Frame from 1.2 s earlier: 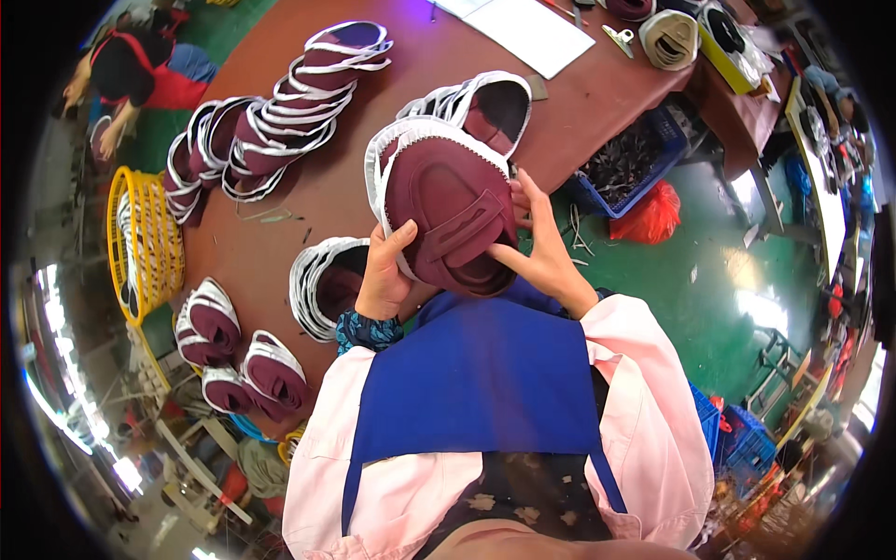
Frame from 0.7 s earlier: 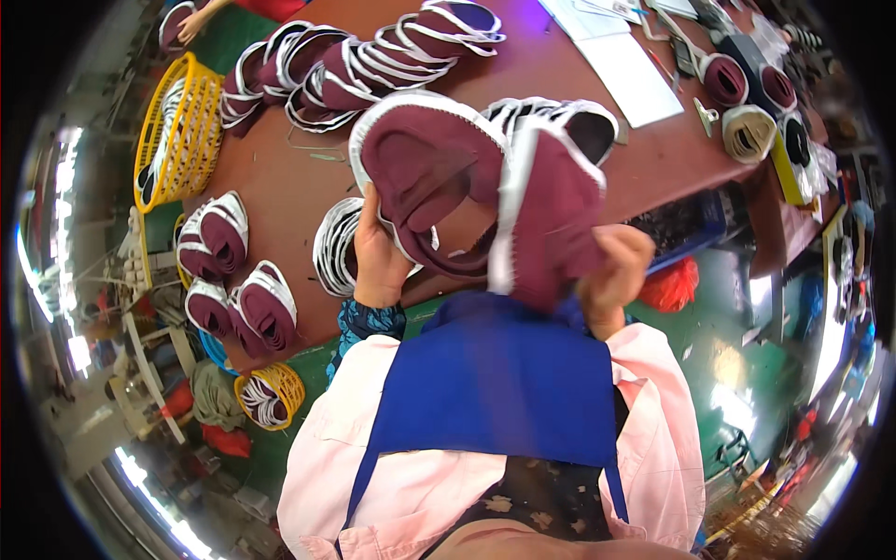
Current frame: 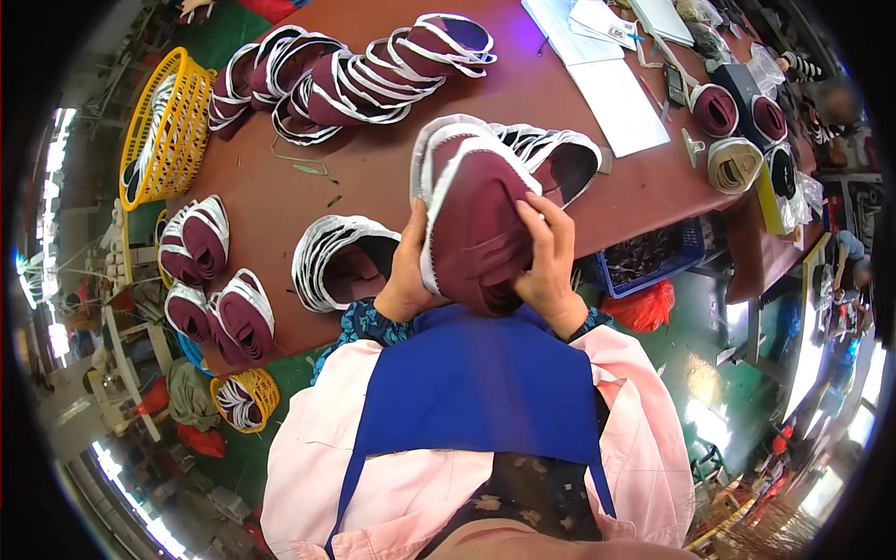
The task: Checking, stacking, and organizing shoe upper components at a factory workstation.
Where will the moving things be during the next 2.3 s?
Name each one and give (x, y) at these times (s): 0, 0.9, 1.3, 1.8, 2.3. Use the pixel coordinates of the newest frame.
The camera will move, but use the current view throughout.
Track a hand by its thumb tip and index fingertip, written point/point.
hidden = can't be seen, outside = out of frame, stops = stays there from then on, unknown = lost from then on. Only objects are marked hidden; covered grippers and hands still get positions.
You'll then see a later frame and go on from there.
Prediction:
maroon shoe upper with white trim: (441, 175) (416, 176) (465, 165) (675, 311) (745, 456)
maroon shoe upper with white trim: (483, 224) (549, 207) (504, 233) (654, 365) (688, 464)
left hand: (421, 198)/(470, 187) (353, 186)/(396, 156) (464, 247)/(468, 207) (654, 336)/(656, 324) (750, 444)/(743, 451)
right hand: (521, 246)/(518, 210) (565, 213)/(579, 179) (525, 246)/(534, 209) (643, 372)/(683, 368) (686, 469)/(701, 471)

